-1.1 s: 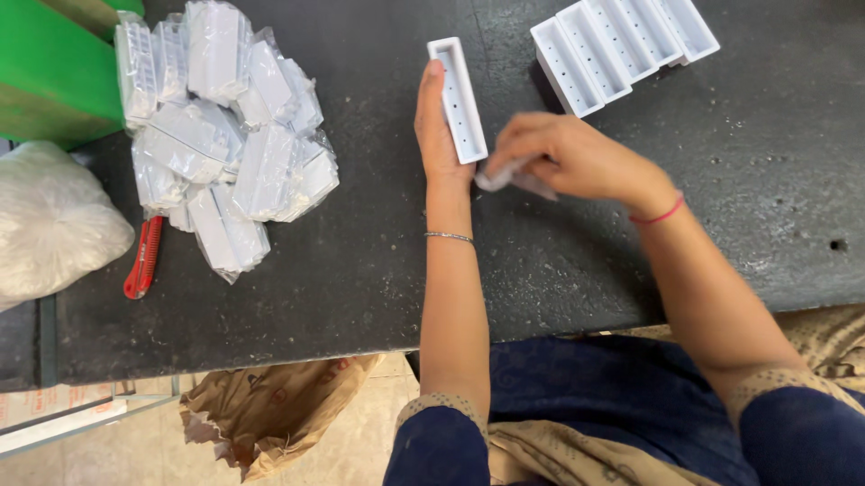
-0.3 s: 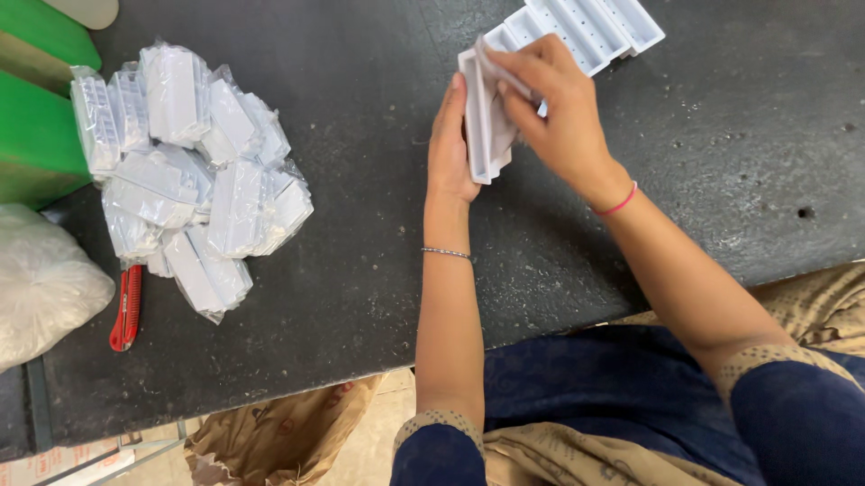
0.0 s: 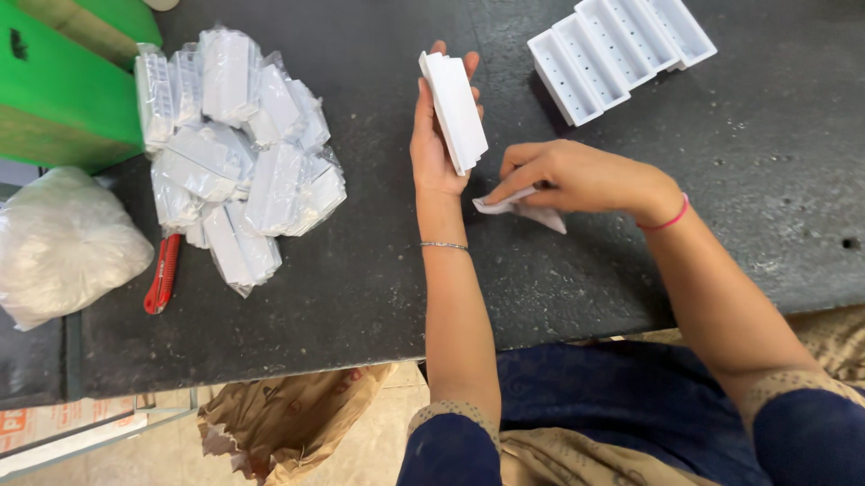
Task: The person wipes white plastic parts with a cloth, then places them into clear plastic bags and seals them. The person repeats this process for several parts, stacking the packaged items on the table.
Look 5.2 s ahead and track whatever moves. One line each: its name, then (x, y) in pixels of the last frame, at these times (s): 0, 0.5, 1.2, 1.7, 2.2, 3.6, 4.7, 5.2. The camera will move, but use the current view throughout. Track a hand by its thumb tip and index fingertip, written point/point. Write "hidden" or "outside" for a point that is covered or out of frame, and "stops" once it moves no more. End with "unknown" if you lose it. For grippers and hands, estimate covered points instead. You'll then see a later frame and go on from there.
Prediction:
grey cloth: (524, 207) (550, 122) (567, 72) (574, 54) (557, 64) (633, 15) outside (594, 41)
white rectangular plastic part: (454, 112) (470, 111) (488, 105) (493, 103) (536, 110) (450, 37) hidden hidden
white rectangular plastic part: (564, 78) (564, 78) (564, 78) (564, 78) (564, 78) (564, 78) (562, 79) (525, 71)
left hand: (417, 81)/(438, 45) (433, 83)/(455, 48) (467, 85)/(482, 76) (458, 81)/(477, 66) (527, 85)/(518, 60) (455, 70)/(411, 47) (544, 88)/(528, 96) (497, 81)/(507, 50)
right hand: (522, 210)/(487, 203) (548, 117)/(533, 97) (596, 58)/(563, 51) (564, 77)/(567, 37) (564, 85)/(560, 34) (637, 33)/outside outside (598, 55)/(589, 18)

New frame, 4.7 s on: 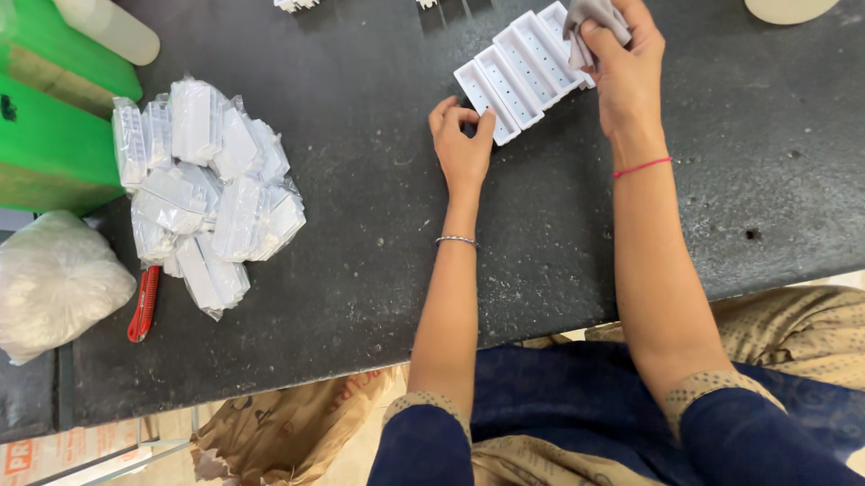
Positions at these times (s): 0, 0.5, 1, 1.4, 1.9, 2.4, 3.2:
grey cloth: (592, 24) (515, 66) (497, 60) (440, 181) (516, 64) (480, 77) (483, 73)
white rectangular plastic part: (485, 103) (451, 99) (486, 106) (413, 99) (462, 104) (475, 128) (460, 125)
left hand: (486, 109)/(474, 117) (441, 107)/(448, 79) (474, 93)/(490, 71) (405, 94)/(420, 61) (449, 90)/(464, 68) (469, 94)/(477, 74) (445, 95)/(474, 79)
right hand: (589, 22)/outside (521, 79)/(508, 47) (512, 74)/(501, 44) (466, 184)/(433, 176) (518, 71)/(513, 40) (498, 97)/(472, 74) (504, 91)/(481, 70)

